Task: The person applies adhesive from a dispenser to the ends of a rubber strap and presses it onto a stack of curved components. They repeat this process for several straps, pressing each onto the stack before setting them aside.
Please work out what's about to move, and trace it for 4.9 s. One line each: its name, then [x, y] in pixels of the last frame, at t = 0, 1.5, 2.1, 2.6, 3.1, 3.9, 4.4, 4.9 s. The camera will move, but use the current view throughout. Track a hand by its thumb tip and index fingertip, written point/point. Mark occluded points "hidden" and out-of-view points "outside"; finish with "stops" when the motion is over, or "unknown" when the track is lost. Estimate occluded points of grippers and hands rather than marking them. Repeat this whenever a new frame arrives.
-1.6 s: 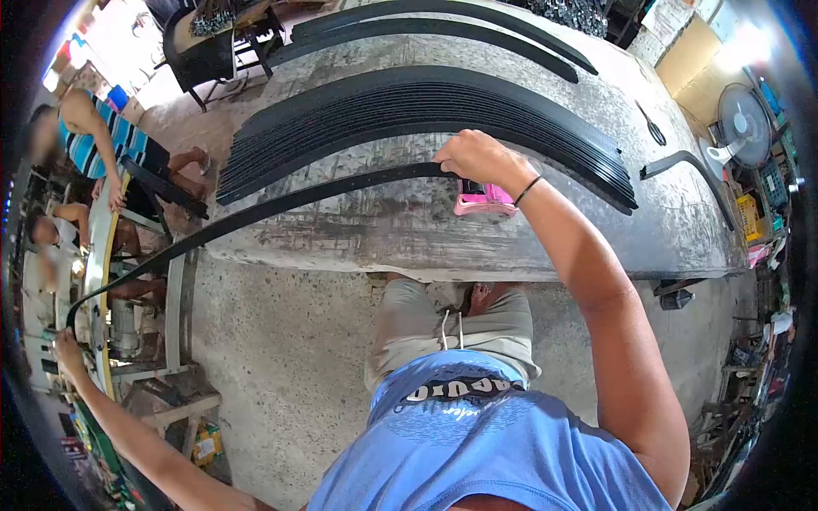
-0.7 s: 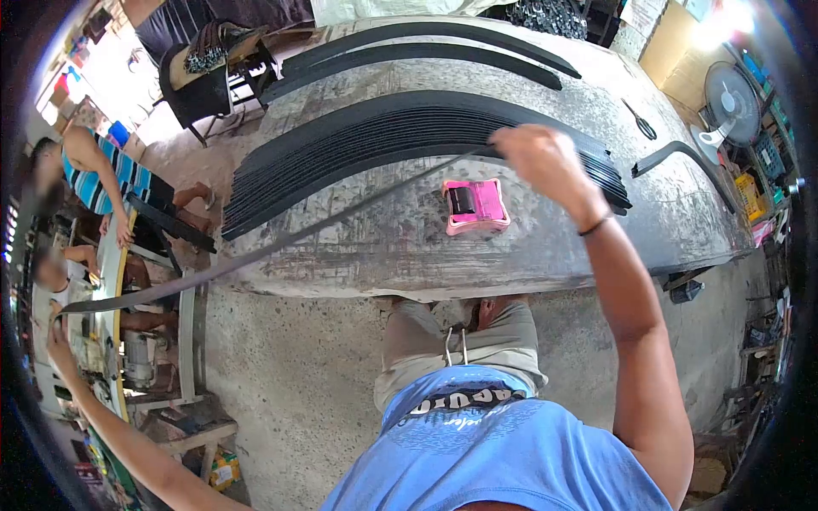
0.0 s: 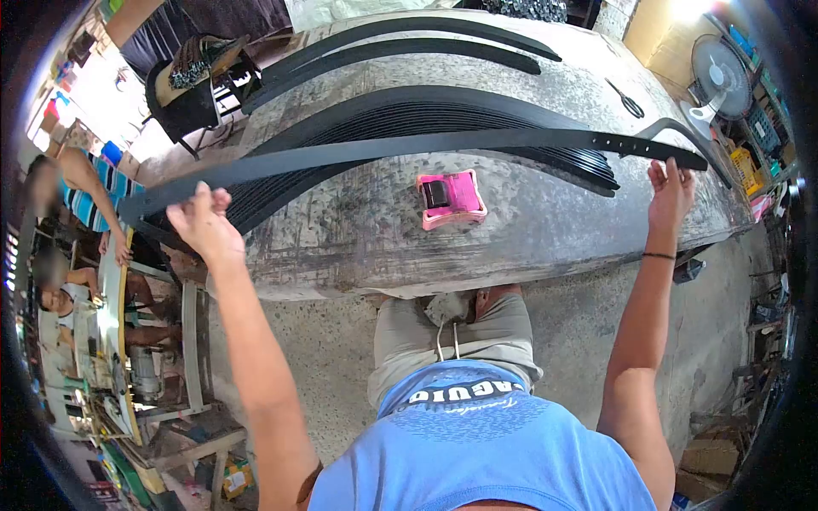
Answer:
long black strap: [415, 143] [453, 167] [450, 168] [454, 166] [412, 170] [457, 160] [488, 163] [492, 163]
left hand: [201, 183]/[186, 187] [321, 218]/[311, 207] [321, 218]/[311, 208] [319, 211]/[311, 207] [268, 221]/[280, 219] [277, 256]/[288, 259] [459, 227]/[458, 242] [559, 258]/[554, 266]
right hand: [671, 159]/[675, 162] [364, 273]/[322, 227] [359, 281]/[314, 243] [360, 280]/[312, 254] [463, 244]/[461, 231] [577, 288]/[583, 283] [627, 271]/[649, 262] [626, 263]/[647, 246]

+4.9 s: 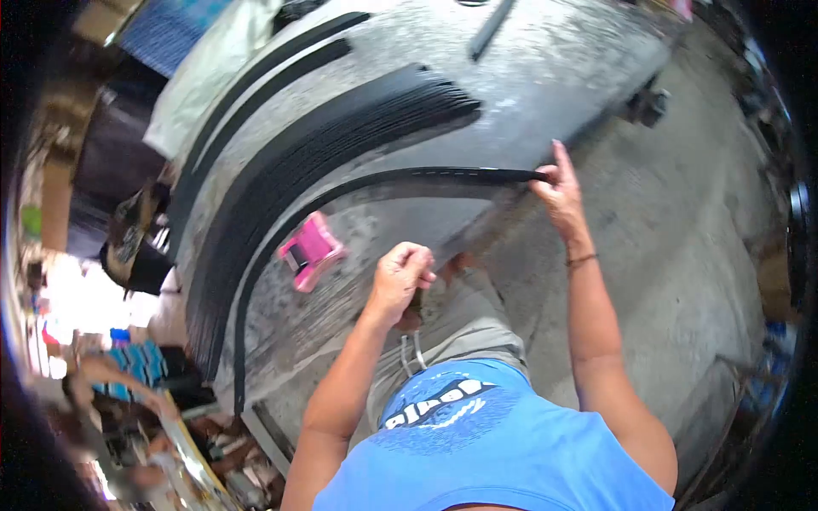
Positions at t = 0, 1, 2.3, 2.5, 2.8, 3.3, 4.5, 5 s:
long black strap: [307, 208] [313, 192] [307, 197] [307, 196] [309, 196] [282, 223] [298, 212] [256, 144]
left hand: [425, 250]/[429, 258] [488, 166]/[487, 171] [482, 163]/[482, 170] [480, 162]/[482, 169] [482, 158]/[484, 162] [507, 172]/[514, 180] [237, 362]/[228, 355] [171, 300]/[165, 296]
right hand: [534, 184]/[554, 143] [519, 200]/[538, 147] [515, 204]/[524, 156] [513, 200]/[519, 153] [518, 208]/[523, 167] [529, 186]/[540, 172] [446, 161]/[408, 121] [375, 56]/[331, 37]

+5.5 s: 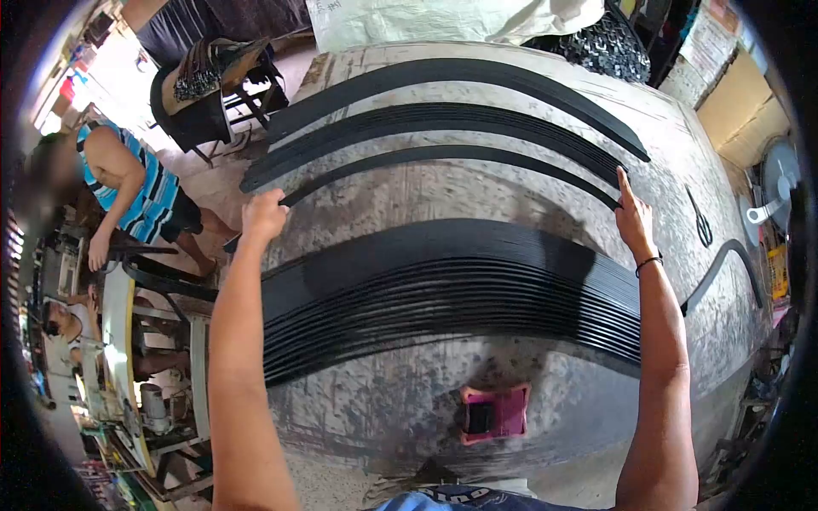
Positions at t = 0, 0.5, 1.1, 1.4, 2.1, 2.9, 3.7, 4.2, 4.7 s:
long black strap: [441, 151] [434, 142] [445, 140] [456, 140] [454, 141] [459, 140] [451, 139] stops
left hand: [285, 209]/[280, 197] [296, 180]/[292, 171] [301, 177]/[296, 169] [300, 179]/[291, 172] [294, 179]/[284, 171] [290, 186]/[277, 178] [281, 184]/[272, 180] [293, 193]/[278, 183] [293, 192]/[271, 183]
right hand: [625, 210]/[621, 166] [602, 183]/[598, 144] [593, 178]/[592, 139] [594, 184]/[596, 144] [592, 177]/[593, 136] [583, 198]/[596, 181] [587, 199]/[598, 181] [593, 200]/[601, 181] [596, 201]/[602, 182]

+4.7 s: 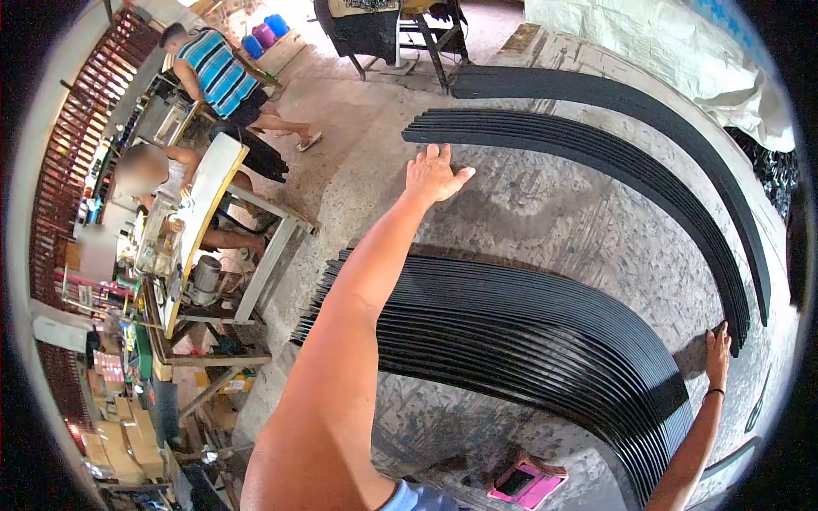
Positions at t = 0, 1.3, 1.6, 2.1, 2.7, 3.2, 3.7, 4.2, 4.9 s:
left hand: [470, 170]/[445, 145] [711, 319]/[719, 291] [711, 320]/[719, 290] [700, 298]/[700, 255] [665, 251]/[653, 206] [649, 237]/[632, 189] [638, 237]/[631, 203] [710, 364]/[724, 333] [709, 370]/[729, 327]
right hand: [712, 336]/[726, 321] [706, 332]/[730, 334] [706, 332]/[729, 334] [705, 331]/[728, 333] [706, 332]/[728, 329] [704, 333]/[721, 329] [722, 422]/[722, 423] [719, 401]/[733, 382] [724, 365]/[732, 355]

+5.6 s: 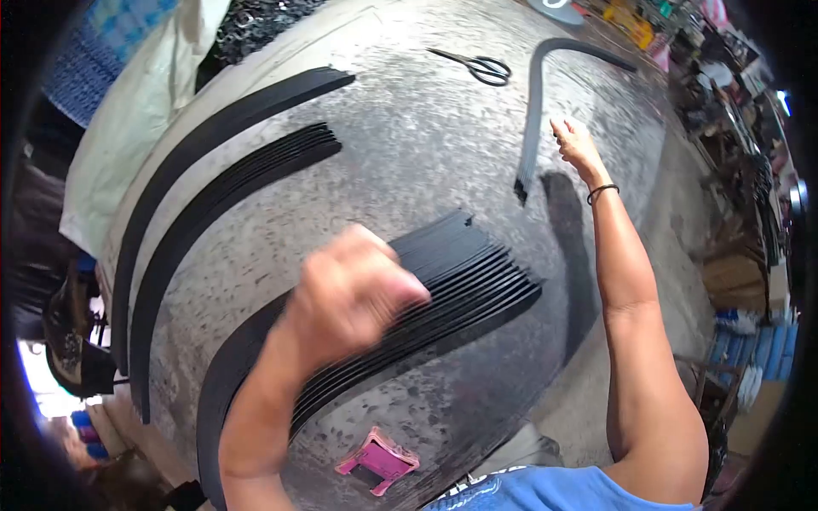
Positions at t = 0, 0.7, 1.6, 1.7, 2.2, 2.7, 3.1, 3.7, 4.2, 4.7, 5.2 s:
long black strap: hidden [552, 67] [658, 416] [640, 461] hidden outside [535, 399] [523, 484] [517, 498] outside [504, 501]
left hand: [405, 283]/[388, 289] outside [549, 489]/[515, 467] [554, 498]/[531, 468] outside outside outside/[414, 510] outside outside outside [377, 499]/[362, 481]
right hand: [545, 121]/[551, 137] [553, 177]/[550, 156] [560, 472]/[565, 472] outside unknown

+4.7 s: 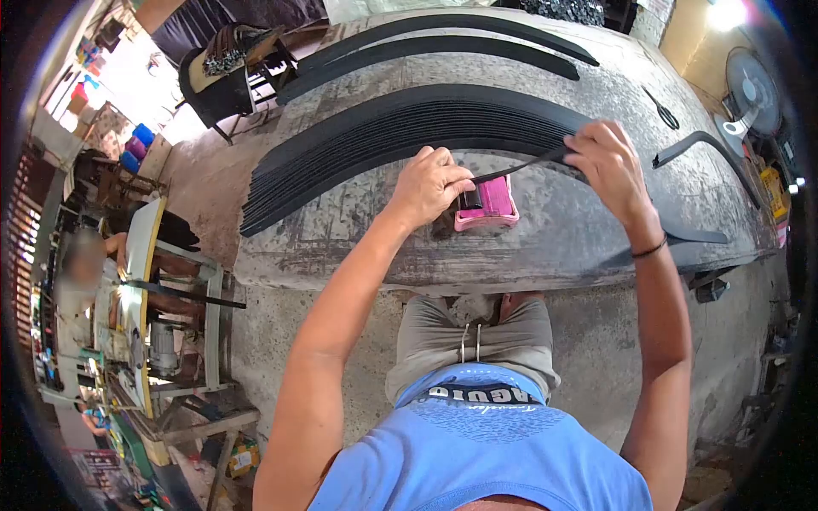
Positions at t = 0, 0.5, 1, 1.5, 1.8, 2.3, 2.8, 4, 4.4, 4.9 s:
long black strap: [620, 204] [613, 200] [615, 195] [611, 191] [609, 191] [603, 171] [564, 170] [310, 213] [280, 241] [258, 249]
left hand: [469, 187]/[467, 177] [485, 188]/[477, 181] [473, 188]/[464, 180] [480, 188]/[476, 181] [471, 186]/[471, 181] [429, 195]/[427, 189] [451, 195]/[448, 189] [185, 249]/[180, 248] [139, 298]/[137, 301] [107, 321]/[102, 321]
right hand: [574, 159]/[575, 143] [539, 136]/[538, 132] [537, 139]/[538, 136] [556, 145]/[555, 142] [567, 158]/[565, 157] [523, 189]/[520, 186] [486, 197]/[475, 186] [497, 191]/[481, 177] [486, 182]/[482, 181] [445, 186]/[446, 179]

